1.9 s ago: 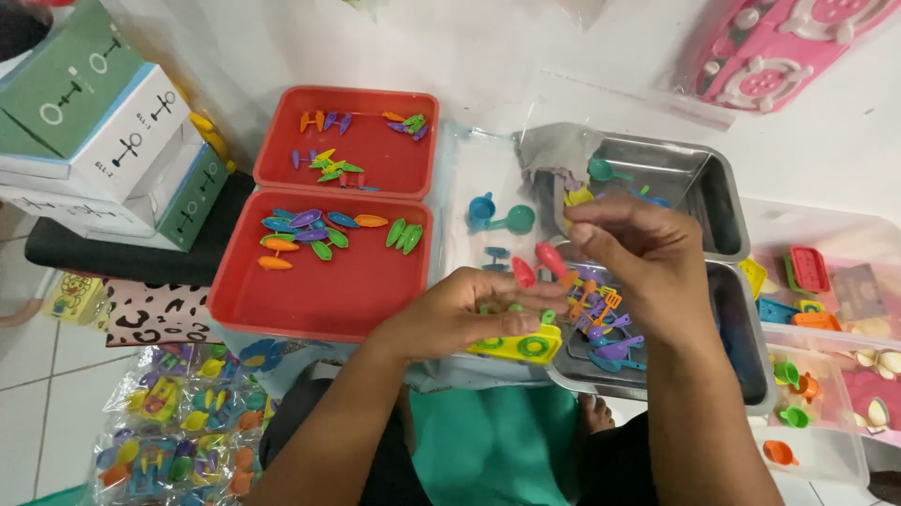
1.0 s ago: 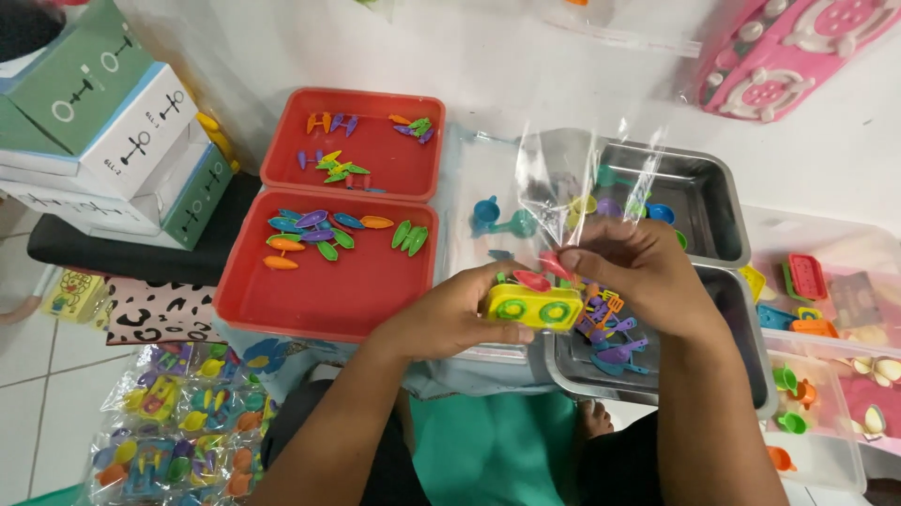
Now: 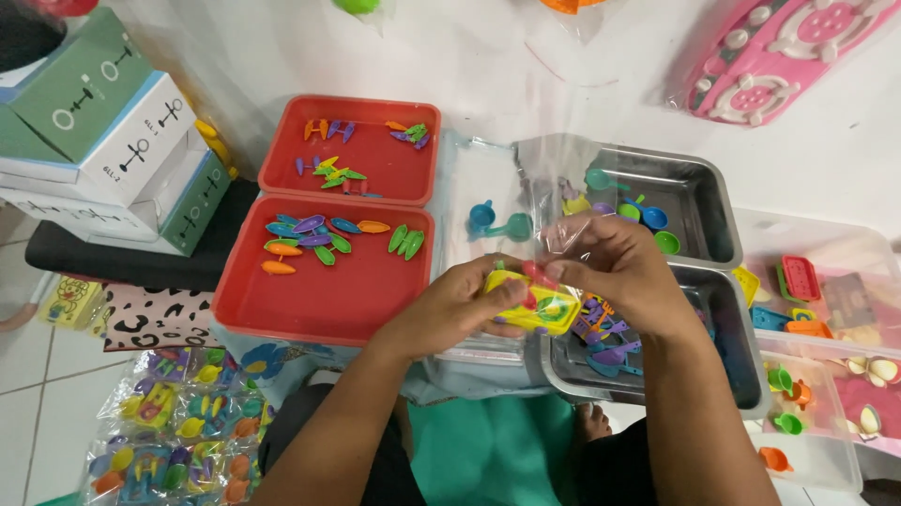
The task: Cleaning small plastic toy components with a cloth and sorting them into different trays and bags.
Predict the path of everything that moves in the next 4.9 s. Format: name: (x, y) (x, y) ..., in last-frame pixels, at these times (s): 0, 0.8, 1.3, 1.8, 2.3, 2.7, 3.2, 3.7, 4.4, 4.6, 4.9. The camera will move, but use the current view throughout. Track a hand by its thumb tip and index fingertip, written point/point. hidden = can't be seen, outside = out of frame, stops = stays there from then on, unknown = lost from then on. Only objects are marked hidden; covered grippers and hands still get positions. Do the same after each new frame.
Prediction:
clear plastic bag: (560, 211) (540, 197) (513, 182) (509, 188) (511, 188) (514, 190) (470, 258) (470, 265) (463, 268) stops
yellow toy stove: (535, 302) (529, 287) (520, 269) (520, 266) (518, 265) (519, 263) (480, 341) (465, 330) (455, 333) stops
red toy food pair: (532, 284) (525, 291) (512, 276) (502, 276) (497, 274) (496, 272) (466, 352) (455, 342) (444, 345) stops
blue toy food pair: (493, 261) (493, 261) (493, 261) (493, 261) (493, 261) (493, 261) (493, 261) (493, 261) (572, 202) (586, 179) (496, 205)
left hand: (519, 293)/(531, 279) (506, 272)/(523, 273) (514, 309)/(516, 266) (512, 320)/(514, 263) (512, 316)/(510, 262) (522, 310)/(516, 252) (451, 218)/(464, 204) (471, 231)/(485, 217) (464, 233)/(482, 220) (471, 240)/(486, 224) (472, 248)/(487, 227)
right hand: (555, 276)/(550, 243) (558, 253)/(548, 225) (543, 282)/(534, 217) (536, 285)/(527, 239) (532, 287)/(525, 249) (523, 280)/(525, 249) (505, 360)/(482, 311) (516, 254)/(530, 249) (596, 192)/(586, 183) (617, 190)/(639, 150) (544, 210)/(549, 189)

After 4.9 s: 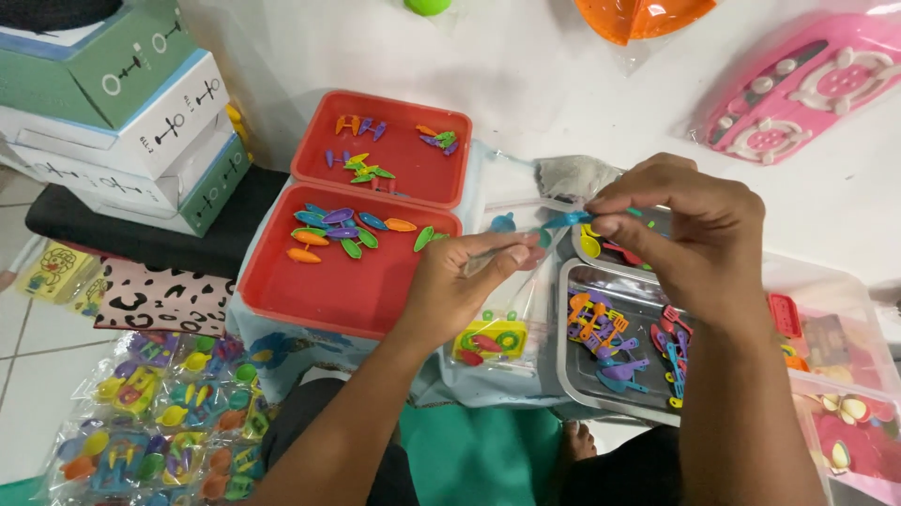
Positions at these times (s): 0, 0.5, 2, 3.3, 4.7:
clear plastic bag: (507, 281) (514, 273) (526, 281) (597, 238) (573, 235)
yellow toy stove: (491, 339) (493, 341) (517, 334) (540, 310) (541, 296)
red toy food pair: (479, 350) (477, 349) (508, 343) (529, 314) hidden
blue toy food pair: (566, 221) (559, 209) (553, 274) (580, 308) (578, 300)
left hand: (517, 260)/(531, 241) (526, 265)/(538, 246) (555, 306)/(544, 207) (547, 333)/(544, 302) (548, 307)/(553, 276)
right hand: (596, 230)/(605, 211) (590, 213)/(592, 192) (535, 317)/(544, 296) (581, 293)/(578, 276) (578, 275)/(574, 238)

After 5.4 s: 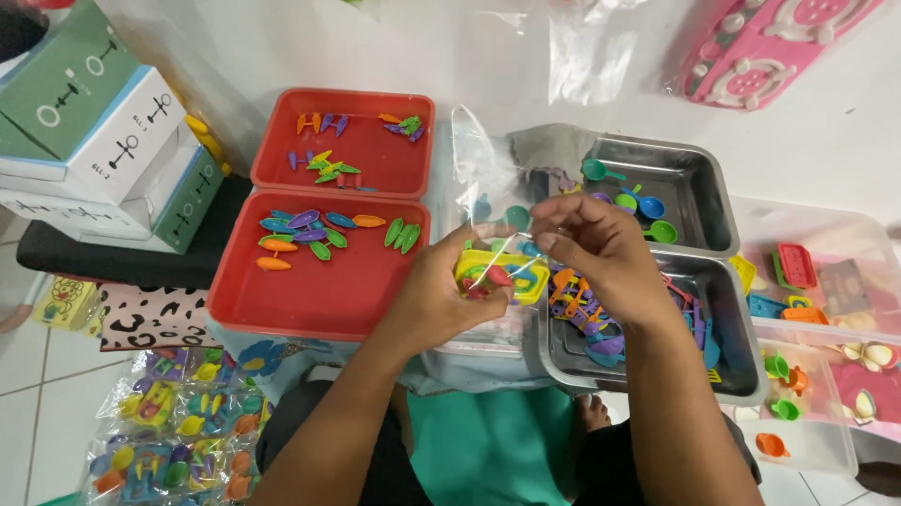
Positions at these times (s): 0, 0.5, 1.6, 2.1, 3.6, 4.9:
clear plastic bag: (524, 197) (525, 196) (565, 198) (559, 196) (460, 223) (471, 268)
yellow toy stove: (501, 275) (505, 274) (498, 274) (502, 283) (474, 297) (463, 325)
red toy food pair: (489, 282) (483, 280) (484, 281) hidden (460, 314) (452, 340)
blue toy food pair: (520, 277) (518, 272) (522, 282) (519, 288) (494, 301) (481, 325)
left hand: (508, 304)/(512, 241) (516, 298)/(512, 227) (512, 303)/(511, 243) (510, 285)/(511, 247) (445, 217)/(457, 191) (456, 214)/(466, 198)
right hand: (542, 243)/(534, 213) (543, 239)/(542, 219) (534, 266)/(517, 233) (524, 273)/(516, 230) (509, 313)/(509, 291) (517, 204)/(505, 174)

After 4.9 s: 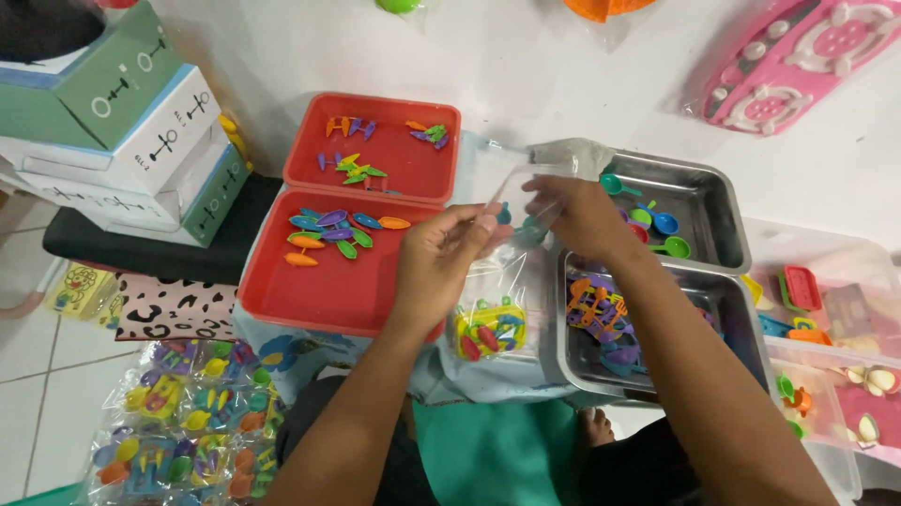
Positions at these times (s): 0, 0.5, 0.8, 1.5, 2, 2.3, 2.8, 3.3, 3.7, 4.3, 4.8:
clear plastic bag: (500, 274) (490, 259) (500, 271) (515, 281) (528, 276) (490, 268) (513, 249) (595, 231) (561, 195) (535, 197) (550, 188)
yellow toy stove: (490, 329) (483, 327) (492, 321) (514, 321) (514, 314) (487, 320) (508, 286) (557, 314) (555, 289) stops
red toy food pair: (479, 343) (470, 340) (472, 335) (490, 331) (491, 327) (469, 334) (498, 328) (525, 323) (528, 300) stops
blue toy food pair: (507, 330) (500, 327) (504, 323) (515, 325) (515, 322) (503, 325) (534, 325) (565, 325) (570, 294) (565, 286) (562, 295)
blue toy pot: (501, 214) (562, 141) (581, 191) (537, 233) (535, 240) (501, 243) (528, 241) (573, 272) (563, 240) (536, 227) (536, 245)
left hand: (488, 222)/(497, 207) (491, 222)/(504, 208) (517, 250)/(526, 228) (544, 273)/(541, 234) (535, 270)/(542, 229) (497, 225)/(515, 197) (527, 297)/(516, 184) (550, 302)/(562, 257) (541, 273)/(544, 231) (542, 266)/(540, 233) (556, 282)/(549, 249)
right hand: (538, 215)/(528, 186) (590, 156)/(589, 144) (595, 220)/(634, 199) (560, 259)/(564, 235) (560, 266)/(607, 169) (518, 301)/(510, 235) (546, 276)/(538, 247) (623, 208)/(610, 191) (591, 260)/(594, 232) (567, 236)/(568, 218) (554, 246)/(568, 235)

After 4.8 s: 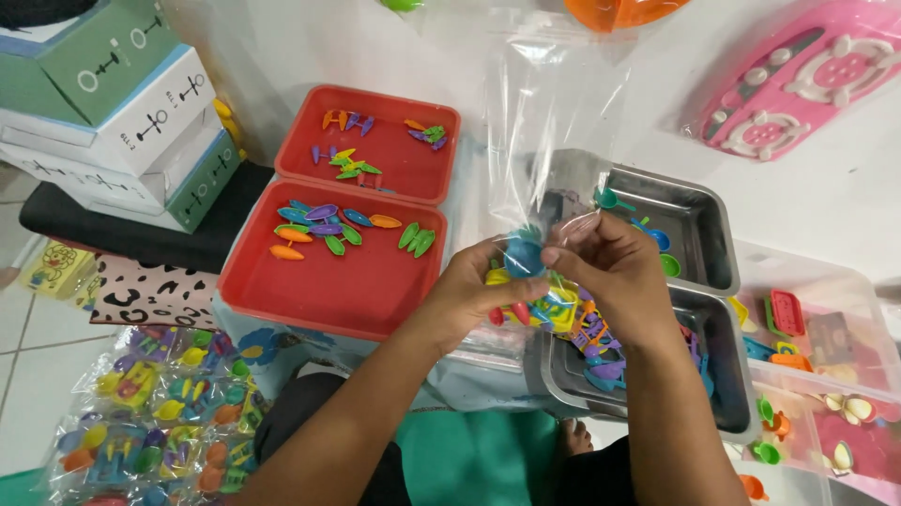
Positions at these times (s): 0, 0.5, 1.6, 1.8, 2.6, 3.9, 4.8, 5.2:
clear plastic bag: (542, 197) (544, 200) (526, 212) (532, 209) (533, 218) (552, 228) (525, 245) (530, 251)
yellow toy stove: (535, 299) (529, 296) (501, 274) (503, 278) (502, 280) (533, 306) (515, 287) (516, 284)
blue toy food pair: (548, 306) (542, 303) (504, 287) (508, 290) (506, 294) (539, 311) hidden hidden
blue toy pot: (524, 254) (514, 256) (480, 251) (481, 253) (487, 258) (511, 266) (501, 268) (498, 267)
teal toy pan: hidden hidden hidden hidden (643, 196) (560, 274) (545, 276) (543, 276)
left hand: (542, 293)/(537, 259) (539, 290)/(528, 250) (507, 279)/(505, 254) (509, 281)/(509, 253) (519, 283)/(508, 268) (542, 294)/(541, 270) (503, 232)/(458, 164) (500, 233)/(463, 163)
right hand: (543, 256)/(557, 245) (537, 270)/(550, 247) (519, 240)/(527, 238) (512, 245)/(524, 244) (665, 181)/(698, 150) (581, 255)/(576, 235) (574, 263)/(610, 201) (568, 262)/(633, 179)

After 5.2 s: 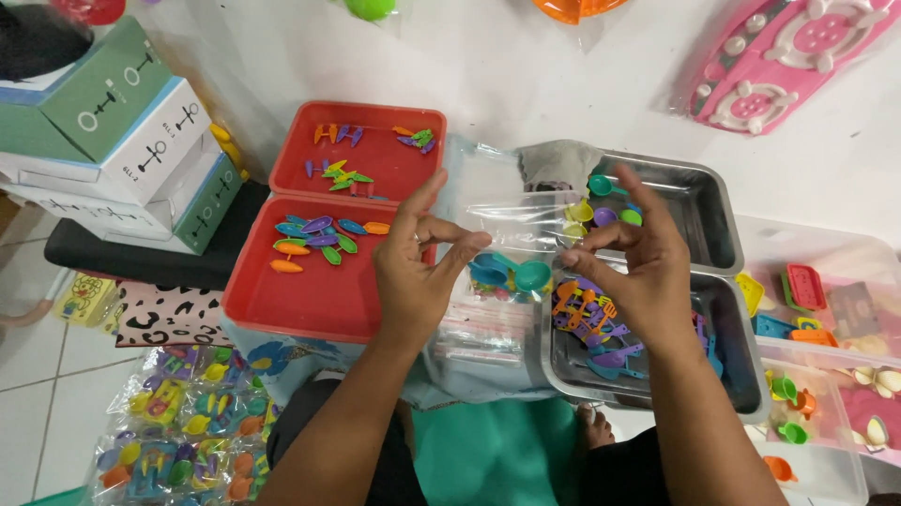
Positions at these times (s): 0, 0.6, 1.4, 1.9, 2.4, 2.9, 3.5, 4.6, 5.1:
clear plastic bag: (518, 250) (529, 264) (524, 244) (529, 238) (546, 226) (532, 227) (18, 388) (152, 411) (151, 371)
yellow toy stove: (507, 284) (526, 275) (536, 275) (532, 270) (546, 261) (534, 262) (72, 390) (165, 406) (163, 369)
red toy food pair: hidden (518, 285) (509, 286) (515, 281) (526, 266) (518, 277) (72, 427) hidden hidden
blue toy food pair: hidden hidden (550, 277) (549, 272) (565, 267) (380, 311) (96, 378) hidden hidden
blue toy pot: (489, 268) (507, 259) (497, 237) (505, 231) (520, 217) (506, 217) outside (126, 423) (134, 376)
teal toy pan: (529, 274) (550, 268) (541, 235) (546, 228) (563, 218) (546, 219) (11, 355) (136, 406) (144, 361)
left hand: (485, 235)/(442, 170) (494, 237)/(439, 176) (520, 261)/(506, 248) (528, 263)/(513, 238) (531, 287)/(522, 250) (517, 273)/(513, 257) (50, 433)/(39, 392) (150, 423)/(149, 425) (157, 371)/(146, 388)
right hand: (560, 257)/(616, 168) (575, 247)/(578, 238) (622, 214)/(569, 219) (543, 267)/(541, 240) (566, 258)/(565, 233) (559, 266)/(551, 224) (513, 264)/(507, 269) (382, 418)/(374, 408) unknown

